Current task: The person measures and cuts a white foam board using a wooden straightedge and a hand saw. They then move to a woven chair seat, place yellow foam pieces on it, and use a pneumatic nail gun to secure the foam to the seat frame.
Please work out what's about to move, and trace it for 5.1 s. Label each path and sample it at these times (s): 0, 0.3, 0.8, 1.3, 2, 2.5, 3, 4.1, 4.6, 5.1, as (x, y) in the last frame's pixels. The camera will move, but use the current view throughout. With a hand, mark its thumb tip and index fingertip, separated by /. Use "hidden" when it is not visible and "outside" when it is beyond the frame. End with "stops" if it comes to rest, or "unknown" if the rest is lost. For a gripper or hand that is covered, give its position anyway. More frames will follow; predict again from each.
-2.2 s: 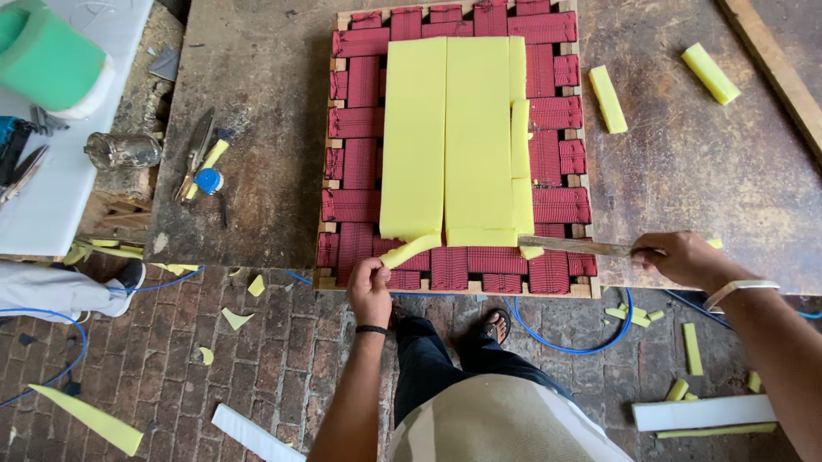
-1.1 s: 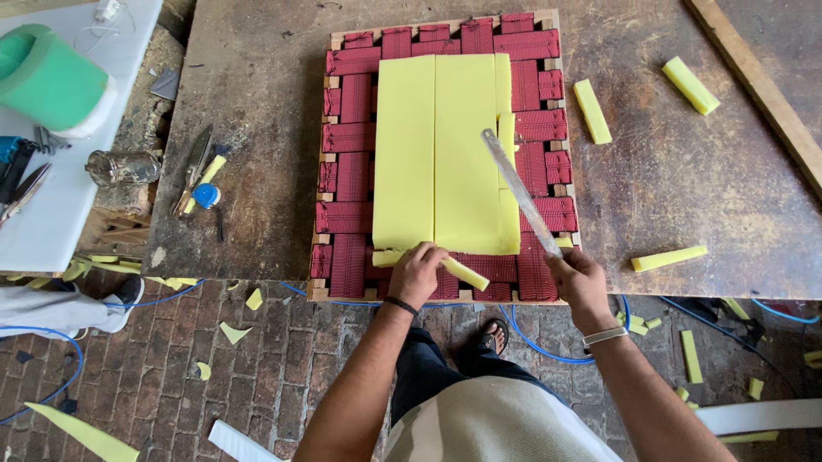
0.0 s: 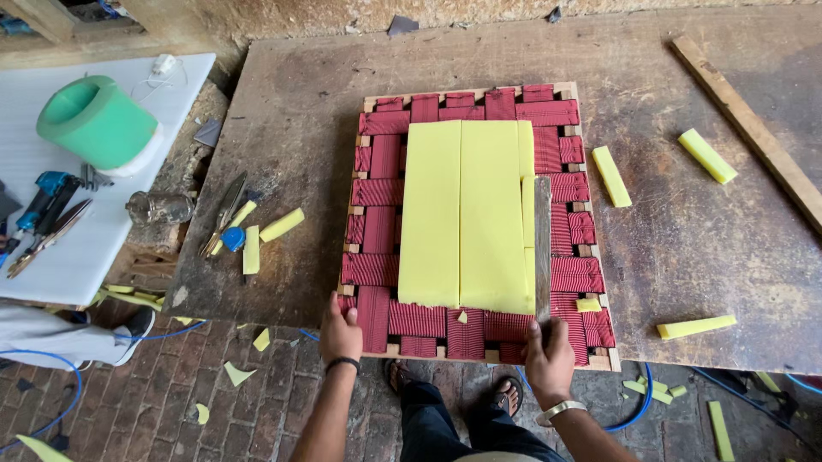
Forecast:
wooden seat frame with red webbing and yellow foam pad: (470, 218) (547, 213) (580, 213) (585, 242) (594, 244) stops
long metal saw blade: (543, 250) (702, 182) (586, 204) (516, 180) (504, 148) (479, 187) (470, 212) (508, 211) (547, 164) (566, 168)
thin yellow foam offcut strip: hidden hidden hidden hidden hidden (472, 206) (472, 206) (495, 162) (489, 176) (431, 160)
thin yellow foam offcut strip: hidden hidden hidden hidden hidden (447, 92) (447, 92) (447, 92) (453, 109) (460, 126)
left hand: (354, 307)/(333, 291) (510, 383)/(487, 359) (435, 216)/(429, 200) (422, 240)/(405, 211) (453, 232)/(461, 207) (446, 227)/(457, 204) (442, 221)/(455, 199) (491, 181)/(490, 162) (521, 161)/(524, 129) (482, 177)/(489, 169)
right hand: (531, 327)/(539, 330) (679, 246)/(690, 250) (559, 267)/(553, 265) (506, 227)/(502, 231) (495, 202)/(503, 198) (480, 224)/(490, 213) (466, 261)/(478, 247) (484, 280)/(511, 265) (522, 215)/(548, 207) (536, 217)/(560, 208)

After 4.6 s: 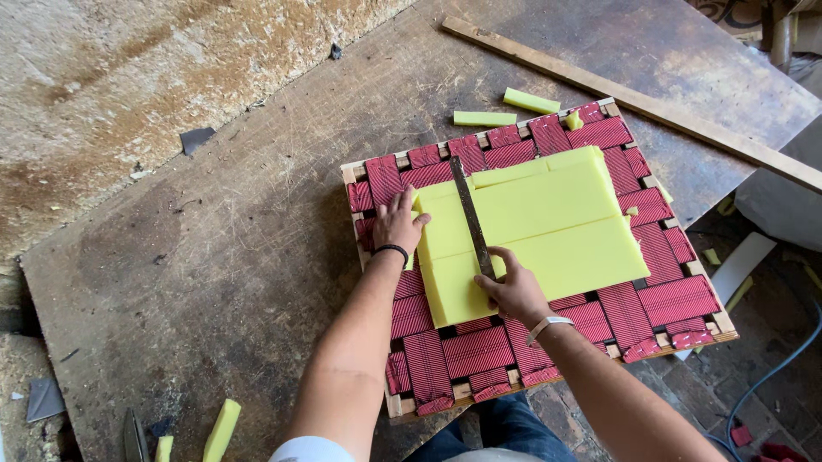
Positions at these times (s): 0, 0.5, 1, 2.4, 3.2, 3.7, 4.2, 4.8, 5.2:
wooden seat frame with red webbing and yellow foam pad: (527, 246) (527, 246) (527, 246) (527, 246) (527, 246) (397, 304) (421, 324) stops
long metal saw blade: (471, 225) (478, 217) (488, 224) (393, 250) stops
thin yellow foam offcut strip: (411, 250) (335, 280) (375, 245) (481, 422) (459, 382) stops
thin yellow foam offcut strip: (387, 273) (405, 284) hidden outside hidden hidden hidden hidden hidden
small yellow foam chunk: (574, 121) (574, 121) (574, 121) (574, 121) (609, 226) (587, 258) stops
left hand: (429, 218)/(410, 188) (406, 256)/(406, 244) (397, 254)/(395, 244) outside (520, 399)/(499, 395) (491, 416)/(490, 423) outside/(524, 432) outside outside
right hand: (478, 279)/(490, 253) (491, 273)/(499, 246) (516, 284)/(512, 256) (590, 451)/(576, 418) (625, 248)/(636, 234) (594, 346)/(598, 325) (577, 440)/(557, 369) outside/(544, 399) outside/(539, 394)

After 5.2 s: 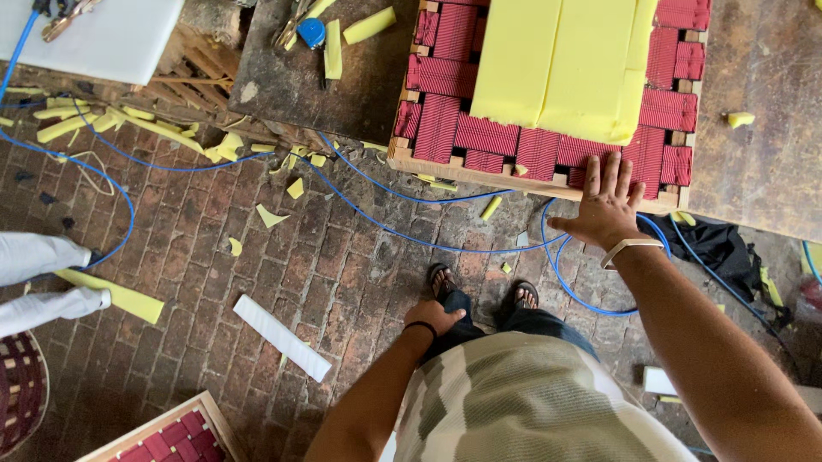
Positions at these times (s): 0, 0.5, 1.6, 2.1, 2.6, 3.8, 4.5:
small white earbud case: hidden hidden hidden (485, 260) (513, 218) (520, 177) (493, 216)
left hand: (466, 316)/(440, 319) (479, 329)/(470, 328) (532, 360)/(525, 363) (491, 273)/(480, 251) (513, 221)/(510, 196) (497, 173)/(519, 173) (505, 226)/(490, 208)
right hand: (550, 223)/(598, 154) (553, 216)/(586, 141) (617, 187)/(615, 158) unknown

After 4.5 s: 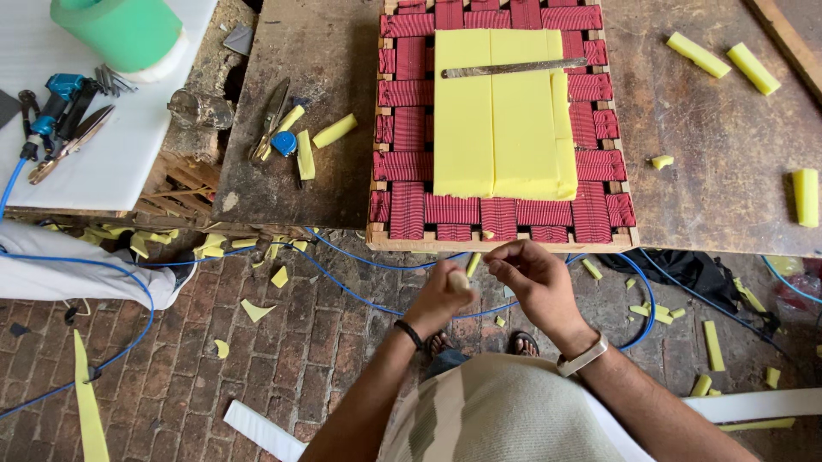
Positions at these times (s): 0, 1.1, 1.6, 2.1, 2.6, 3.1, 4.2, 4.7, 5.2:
long metal saw blade: (514, 68) (514, 68) (514, 68) (514, 68) (514, 68) (514, 68) (439, 24) (299, 56) (299, 56)
metal glue spray gun with cup: (202, 109) (202, 109) (202, 109) (202, 109) (202, 109) (202, 109) (202, 109) (209, 95) (67, 26)
blue air hose: (638, 338) (638, 338) (638, 338) (638, 338) (638, 338) (638, 338) (638, 338) (638, 338) (163, 131)
left hand: (471, 290)/(456, 274) (466, 391)/(472, 377) (455, 395)/(466, 380) (430, 378)/(424, 361) (404, 354)/(410, 340) (335, 261)/(330, 251) (208, 124)/(202, 117) (224, 95)/(184, 79) (72, 22)/outside
right hand: (494, 267)/(491, 258) (486, 290)/(471, 275) (475, 302)/(464, 288) (436, 303)/(429, 289) (393, 251)/(390, 244) (344, 166)/(341, 169) (370, 59)/(371, 58) (279, 111)/(288, 98) (186, 146)/(205, 111)

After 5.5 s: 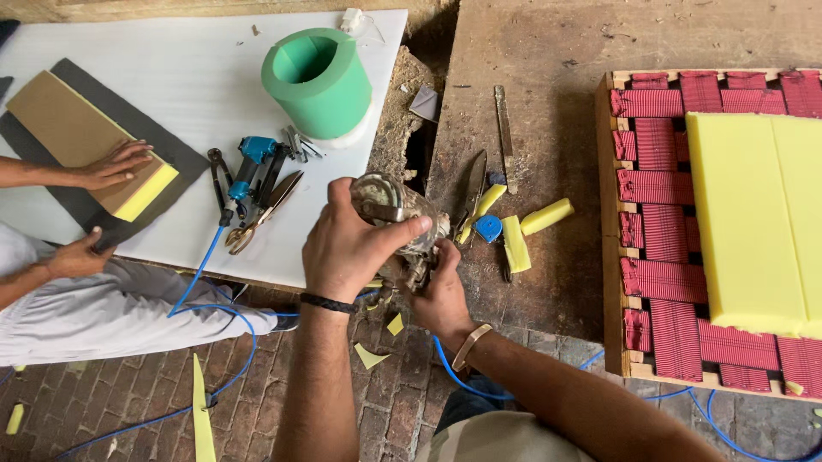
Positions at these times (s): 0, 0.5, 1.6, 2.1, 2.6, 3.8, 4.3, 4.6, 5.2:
metal glue spray gun with cup: (401, 231) (752, 210) (817, 67) (795, 29) outside outside outside outside outside
blue air hose: (469, 388) (681, 454) (685, 322) (670, 279) (756, 281) outside outside outside outside
left hand: (424, 224)/(356, 180) outside (599, 344)/(587, 360) (593, 307)/(582, 320) (623, 327)/(619, 346) (819, 345)/(805, 364) outside outside outside
right hand: (396, 288)/(441, 236) (695, 274)/(697, 266) (755, 133)/(760, 131) (733, 98)/(737, 102) outside outside outside outside outside

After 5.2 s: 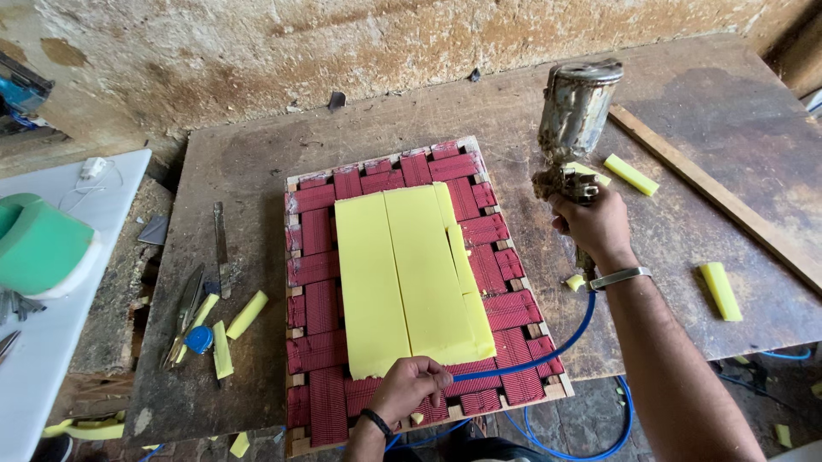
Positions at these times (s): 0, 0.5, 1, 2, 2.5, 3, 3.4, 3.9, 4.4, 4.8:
metal glue spray gun with cup: (573, 141) (596, 170) (618, 213) (682, 413) outside outside outside outside outside outside
blue air hose: (546, 358) (571, 395) (596, 455) outside outside outside outside outside outside outside
left hand: (449, 376)/(448, 382) (465, 396)/(460, 398) (474, 433)/(469, 428) outside outside outside outside outside outside outside
right hand: (554, 200)/(562, 195) (575, 232)/(582, 229) (599, 283)/(602, 281) outside outside outside outside outside outside outside

